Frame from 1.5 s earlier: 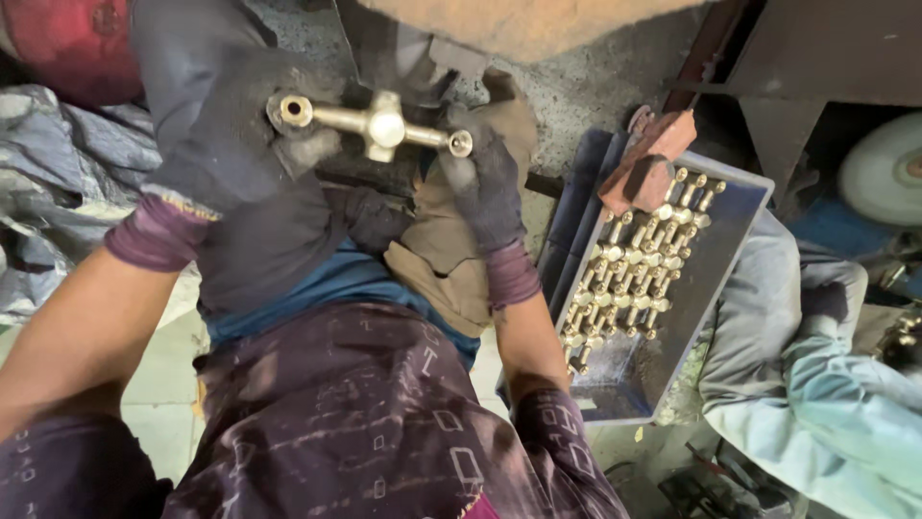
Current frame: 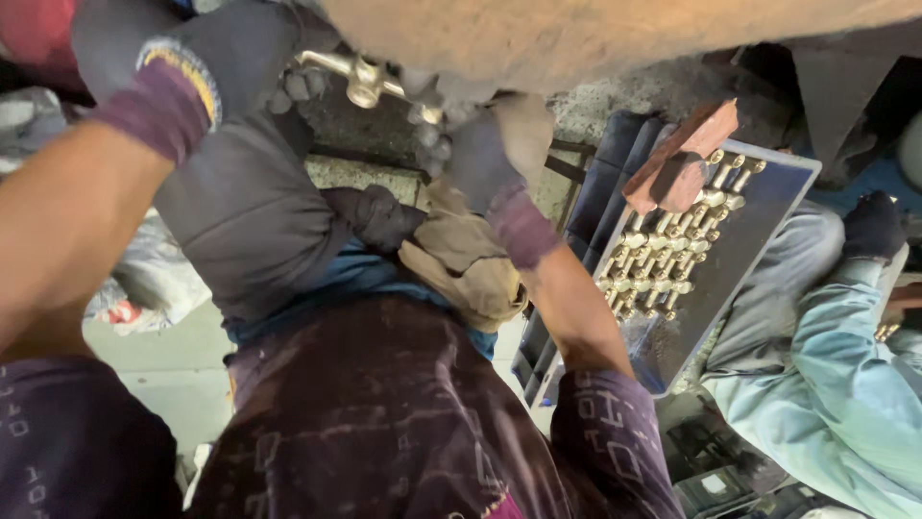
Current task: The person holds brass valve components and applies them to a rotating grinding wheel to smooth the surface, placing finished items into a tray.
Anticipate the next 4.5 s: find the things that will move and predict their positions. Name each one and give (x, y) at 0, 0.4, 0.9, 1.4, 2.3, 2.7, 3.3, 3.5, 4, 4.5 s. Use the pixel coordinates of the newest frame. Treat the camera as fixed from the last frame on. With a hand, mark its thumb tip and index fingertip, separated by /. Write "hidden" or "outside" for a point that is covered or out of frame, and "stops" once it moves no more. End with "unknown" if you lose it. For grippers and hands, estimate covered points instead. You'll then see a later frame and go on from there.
brass cross-shaped valve body: (366, 79) (389, 138) (372, 129) (382, 136) (371, 137) (389, 221) (547, 369) (549, 373) (543, 370) (407, 161)
left hand: (297, 68)/(310, 50) (341, 151)/(333, 98) (324, 127)/(313, 95) (339, 137)/(323, 96) (313, 109)/(328, 118) (340, 190)/(355, 162) (541, 257)/(583, 234) (551, 266)/(593, 245) (566, 280)/(614, 258) (351, 161)/(366, 131)
right hand: (440, 152)/(438, 148) (455, 164)/(460, 136) (444, 167)/(445, 139) (454, 164)/(460, 146) (442, 180)/(443, 163) (454, 258)/(461, 221) (495, 436)/(517, 420) (497, 440)/(520, 423) (505, 418)/(524, 399) (483, 180)/(483, 151)

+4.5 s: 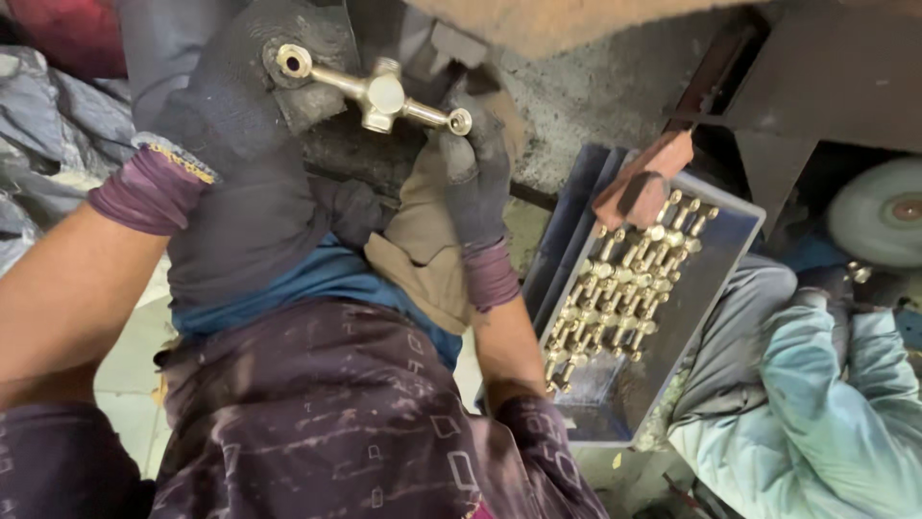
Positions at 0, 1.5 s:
left hand: (325, 77)/(344, 50) (324, 16)/(328, 25)

